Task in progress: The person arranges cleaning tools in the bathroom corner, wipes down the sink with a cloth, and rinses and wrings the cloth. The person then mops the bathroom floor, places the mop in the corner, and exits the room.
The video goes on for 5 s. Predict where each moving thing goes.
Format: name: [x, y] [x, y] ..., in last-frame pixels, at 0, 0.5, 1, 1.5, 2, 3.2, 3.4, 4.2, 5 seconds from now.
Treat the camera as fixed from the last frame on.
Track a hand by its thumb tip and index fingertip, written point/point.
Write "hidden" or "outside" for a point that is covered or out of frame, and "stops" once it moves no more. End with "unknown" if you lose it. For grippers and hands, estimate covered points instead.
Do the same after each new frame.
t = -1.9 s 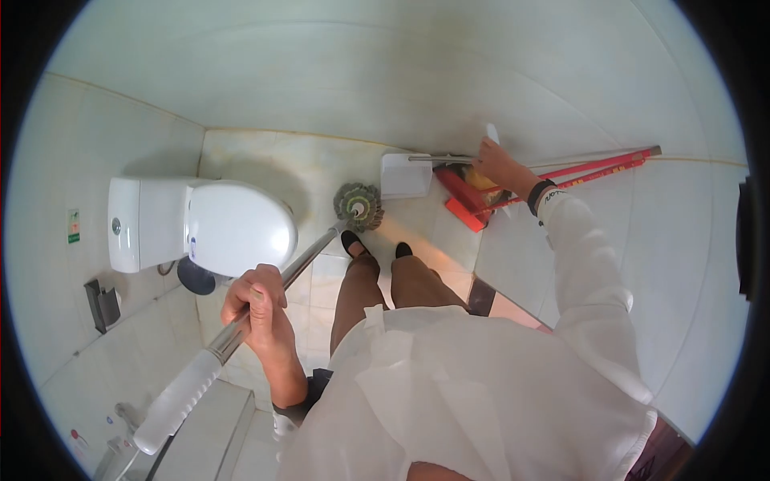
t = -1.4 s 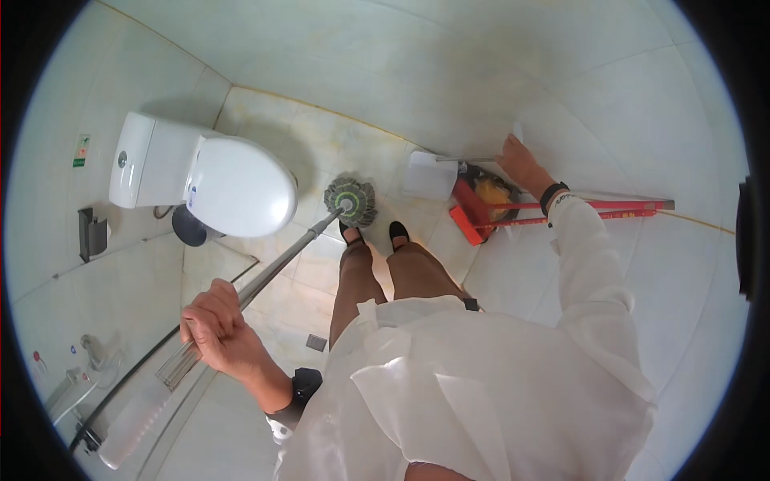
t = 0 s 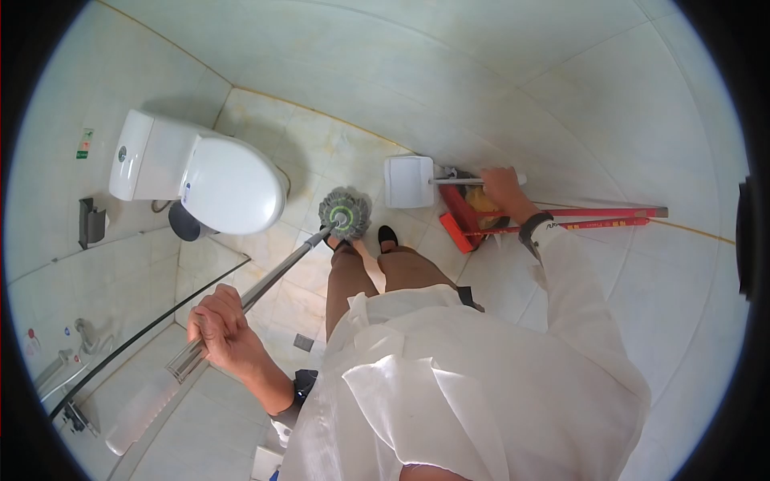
gray string mop with steel handle: [279, 272] [283, 252] [283, 241] [285, 238] [325, 225] [381, 213] [383, 219] [358, 207] [389, 218]
white long-handled dustpan: [414, 182] [418, 188] [417, 178] [415, 179] [418, 175] [335, 191] [326, 198] [324, 194] [331, 188]
left hand: [196, 309]/[221, 336] [202, 283]/[222, 311] [203, 264]/[220, 292] [232, 244]/[240, 273] [360, 204]/[359, 208] [393, 219]/[394, 210] [389, 216]/[387, 216] [374, 211]/[375, 195] [386, 217]/[397, 206]
right hand: [487, 183]/[487, 181] [477, 210]/[476, 211] [444, 188]/[442, 190] [433, 196]/[432, 196] [430, 201]/[434, 189] [392, 233]/[384, 195] [400, 236]/[381, 201] [382, 239]/[385, 198] [397, 243]/[393, 193]

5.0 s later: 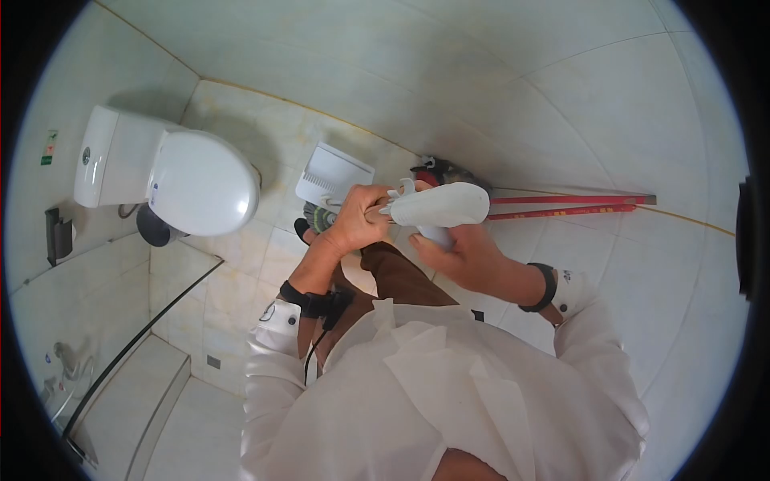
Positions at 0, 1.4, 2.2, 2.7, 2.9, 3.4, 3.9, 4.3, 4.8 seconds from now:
gray string mop with steel handle: [391, 212] [283, 250] [285, 259] [281, 259] [280, 262] [278, 263] [204, 298] [179, 355] [184, 402]
white long-handled dustpan: [339, 179] [386, 179] [390, 161] [393, 163] [393, 163] [396, 163] [388, 157] stops
left hand: [388, 211]/[399, 198] [281, 236]/[279, 225] [281, 249]/[276, 239] [280, 250]/[276, 239] [280, 251]/[276, 240] [289, 247]/[291, 244] [162, 302]/[185, 319] [130, 449]/[148, 426] [154, 442]/[167, 438]
right hand: [418, 241]/[415, 184] [462, 198]/[441, 187] [450, 150]/[454, 152] [455, 122]/[448, 109] [462, 128]/[466, 115] [456, 113]/[459, 107] [371, 194]/[361, 169] [231, 305]/[215, 293] [216, 381]/[213, 371]

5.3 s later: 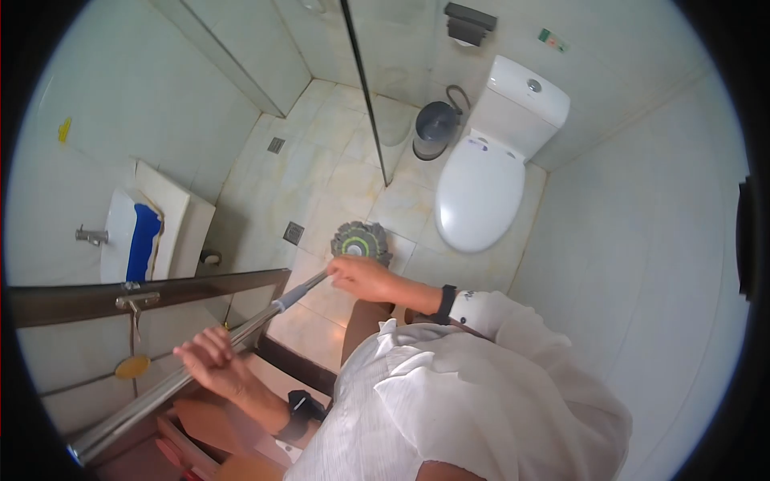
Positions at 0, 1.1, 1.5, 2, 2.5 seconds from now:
gray string mop with steel handle: [279, 307] [145, 283] [133, 278] [125, 292] [108, 261]
left hand: [173, 348]/[205, 362] [101, 367]/[120, 361] [99, 363]/[117, 353] [86, 373]/[108, 368] unknown
right hand: [335, 285]/[333, 274] [224, 194]/[224, 193] [148, 208]/[143, 208] [137, 236]/[131, 237] [133, 241]/[132, 245]

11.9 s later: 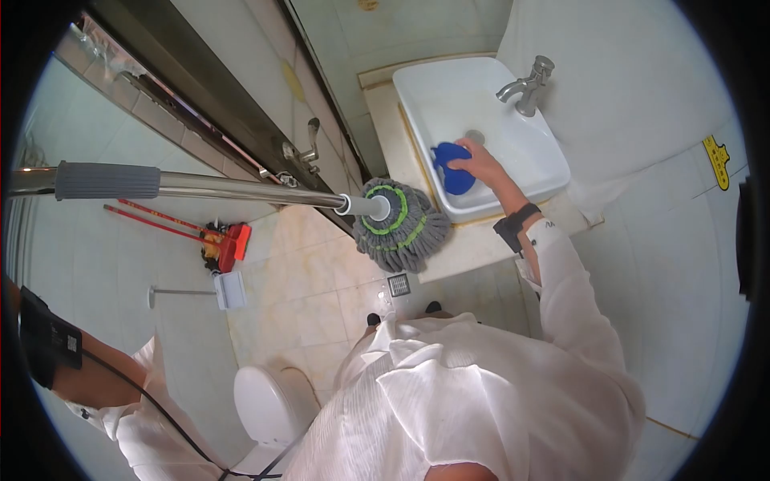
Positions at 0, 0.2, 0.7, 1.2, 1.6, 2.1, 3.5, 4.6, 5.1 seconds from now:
gray string mop with steel handle: hidden hidden hidden [181, 266] [222, 254] [231, 234] [350, 104] [365, 99] [369, 84]

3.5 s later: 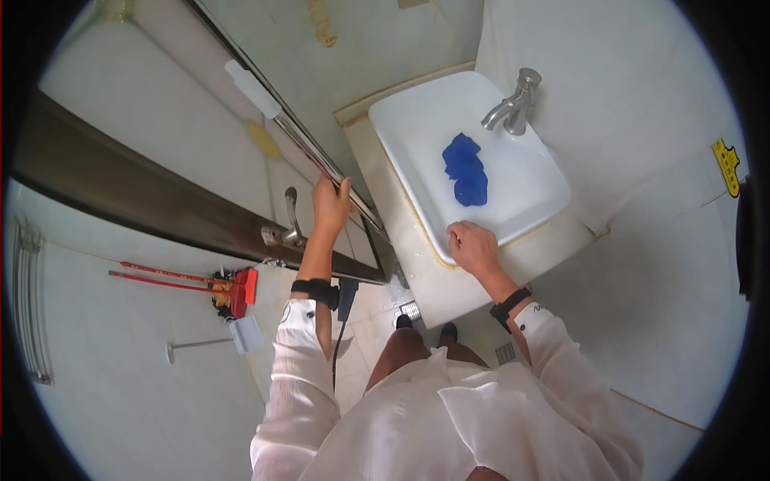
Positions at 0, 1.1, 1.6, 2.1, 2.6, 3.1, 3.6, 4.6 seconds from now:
gray string mop with steel handle: [322, 166] [345, 141] [345, 126] stops
blue cleaning cloth: [466, 170] [463, 165] [461, 151] [443, 175] [457, 167] [479, 211] stops
left hand: [349, 180]/[341, 182] [356, 137]/[337, 139] [439, 142]/[428, 123] [434, 134]/[447, 154] [455, 142]/[464, 154] [449, 190]/[452, 186] [446, 181]/[449, 179] [454, 193]/[454, 191]
right hand: [455, 235]/[455, 234] [464, 183]/[464, 165] [460, 189]/[458, 158] [445, 164]/[440, 160] [462, 148]/[477, 153] [504, 197]/[511, 186] [514, 191]/[513, 181] [513, 192]/[515, 186]

